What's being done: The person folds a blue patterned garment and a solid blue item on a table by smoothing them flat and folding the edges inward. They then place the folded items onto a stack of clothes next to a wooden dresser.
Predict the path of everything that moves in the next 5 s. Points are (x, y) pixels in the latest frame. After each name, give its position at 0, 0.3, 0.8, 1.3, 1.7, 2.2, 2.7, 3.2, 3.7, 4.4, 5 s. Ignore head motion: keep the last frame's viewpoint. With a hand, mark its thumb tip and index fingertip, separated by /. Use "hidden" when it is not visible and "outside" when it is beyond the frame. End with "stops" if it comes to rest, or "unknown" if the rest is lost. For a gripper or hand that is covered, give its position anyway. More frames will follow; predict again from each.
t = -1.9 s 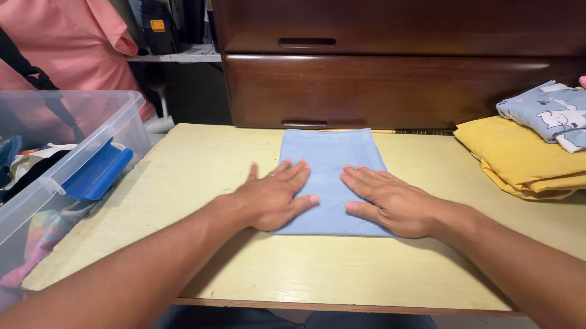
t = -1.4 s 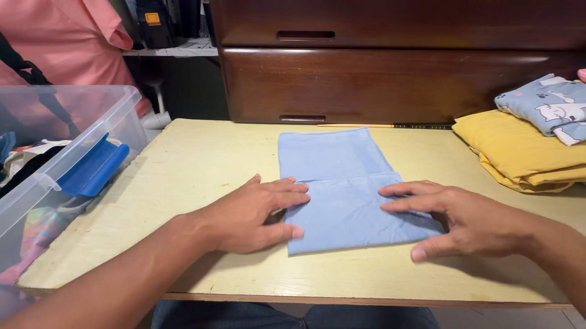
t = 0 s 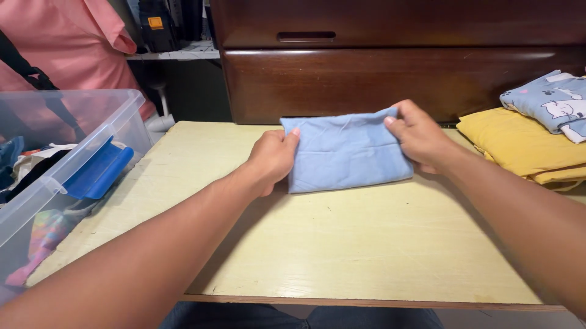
solid light blue garment: (346, 154) (338, 159) (337, 161) (345, 153) (344, 156) (344, 150) (334, 162) (337, 193) (354, 96) (334, 168) (335, 176)
left hand: (298, 128)/(300, 151) (288, 140)/(286, 155) (282, 154)/(286, 153) (305, 127)/(296, 129) (295, 139)/(292, 132) (330, 159)/(336, 142) (353, 184)/(316, 172) (349, 162)/(334, 127) (338, 99)/(342, 85) (337, 195)/(326, 202) (311, 177)/(303, 179)
right hand: (385, 120)/(382, 119) (368, 129)/(377, 125) (372, 134)/(379, 134) (384, 122)/(392, 125) (388, 138)/(400, 134) (335, 156)/(333, 139) (364, 154)/(399, 151) (357, 158)/(358, 148) (379, 94)/(380, 70) (380, 183)/(373, 182) (352, 169)/(363, 163)

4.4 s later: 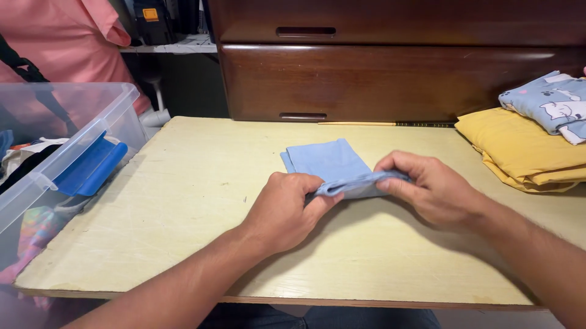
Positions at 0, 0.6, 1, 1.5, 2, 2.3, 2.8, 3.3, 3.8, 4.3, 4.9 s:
solid light blue garment: (334, 168) (334, 177) (338, 178) (333, 185) (341, 174) (335, 166) (333, 168) (339, 169) (336, 182) (363, 151) outside
left hand: (337, 197)/(325, 203) (310, 177)/(303, 179) (315, 178)/(324, 174) (313, 217)/(311, 192) (313, 172)/(308, 181) (308, 153)/(297, 166) (295, 163)/(295, 153) (313, 175)/(331, 170) (312, 196)/(318, 176) (355, 151)/(358, 156) (452, 179)/(445, 170)
right hand: (380, 185)/(373, 184) (352, 170)/(363, 164) (355, 176)/(369, 162) (373, 210)/(359, 191) (369, 187)/(357, 180) (362, 155)/(364, 167) (356, 153)/(365, 150) (353, 152)/(351, 148) (334, 167)/(348, 170) (389, 118)/(380, 116) outside

